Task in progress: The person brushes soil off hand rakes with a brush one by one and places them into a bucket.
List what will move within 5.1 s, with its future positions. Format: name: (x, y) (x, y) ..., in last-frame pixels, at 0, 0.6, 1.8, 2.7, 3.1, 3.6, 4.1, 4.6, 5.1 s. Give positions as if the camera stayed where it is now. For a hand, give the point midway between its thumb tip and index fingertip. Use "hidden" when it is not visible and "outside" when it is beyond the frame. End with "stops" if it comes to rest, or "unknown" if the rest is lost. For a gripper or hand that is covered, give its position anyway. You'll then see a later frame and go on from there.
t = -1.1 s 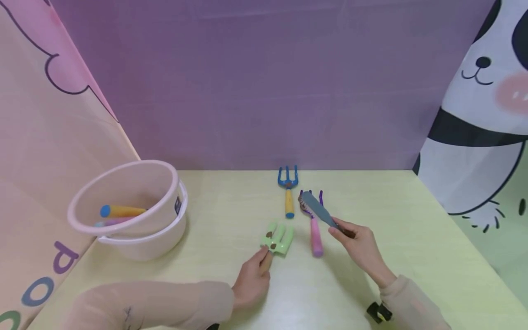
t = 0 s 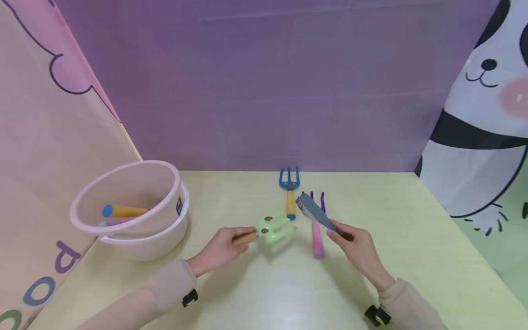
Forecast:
grey-blue cleaning brush: (322, 215) (304, 224) (295, 225) (298, 218) (295, 229) (289, 228) (291, 225) (303, 218) (308, 218)
green hand rake with wooden handle: (257, 234) (259, 235) (262, 235) (262, 235) (259, 231) (260, 227) (259, 228) (249, 219) (243, 206)
left hand: (254, 237) (256, 238) (257, 239) (257, 239) (255, 234) (257, 229) (257, 232) (248, 220) (238, 210)
right hand: (329, 225) (315, 231) (305, 231) (306, 227) (304, 238) (301, 235) (300, 233) (311, 228) (315, 228)

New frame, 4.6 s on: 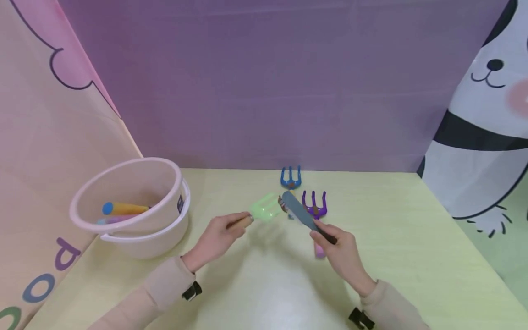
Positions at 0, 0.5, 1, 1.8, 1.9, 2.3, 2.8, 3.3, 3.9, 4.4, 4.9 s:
grey-blue cleaning brush: (305, 217) (310, 218) (316, 219) (316, 220) (316, 220) (317, 221) (317, 221) stops
green hand rake with wooden handle: (251, 218) (244, 205) (233, 207) (231, 210) (231, 210) (229, 200) (238, 207) (240, 216) (174, 182) (136, 176) hidden
left hand: (250, 219) (240, 208) (229, 209) (226, 214) (226, 213) (226, 203) (238, 211) (238, 220) (173, 194) (138, 178) (159, 198)
right hand: (313, 227) (317, 228) (322, 229) (323, 230) (322, 230) (322, 231) (322, 231) (323, 233) stops

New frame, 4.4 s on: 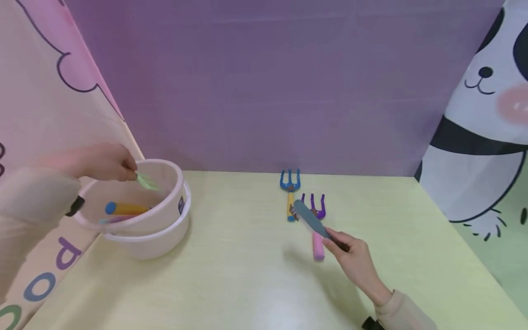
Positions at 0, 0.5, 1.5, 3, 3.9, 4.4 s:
grey-blue cleaning brush: (317, 225) (317, 226) (319, 226) (330, 216) (341, 213) (343, 214)
green hand rake with wooden handle: (139, 176) hidden hidden (138, 210) stops
left hand: (140, 178) (160, 198) unknown
right hand: (324, 235) (324, 235) (326, 236) (337, 225) (348, 223) (349, 224)

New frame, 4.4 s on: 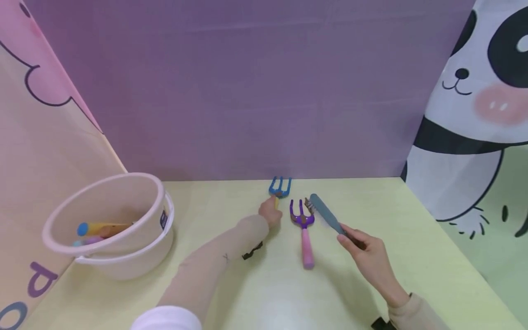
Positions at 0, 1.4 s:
blue hand rake with yellow handle: (277, 199) (266, 176)
left hand: (277, 204) (264, 181)

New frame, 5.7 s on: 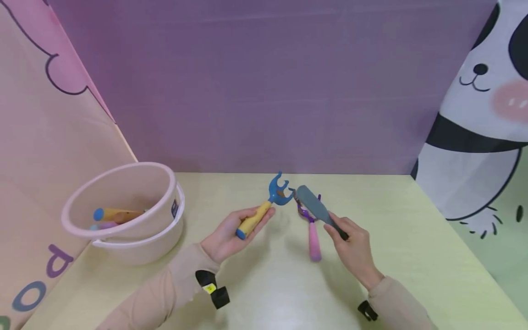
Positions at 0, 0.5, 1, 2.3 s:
grey-blue cleaning brush: (321, 211) (306, 206) (307, 206) (318, 210)
blue hand rake with yellow handle: (268, 204) (272, 203) (274, 204) (257, 202)
right hand: (327, 221) (312, 215) (313, 216) (322, 219)

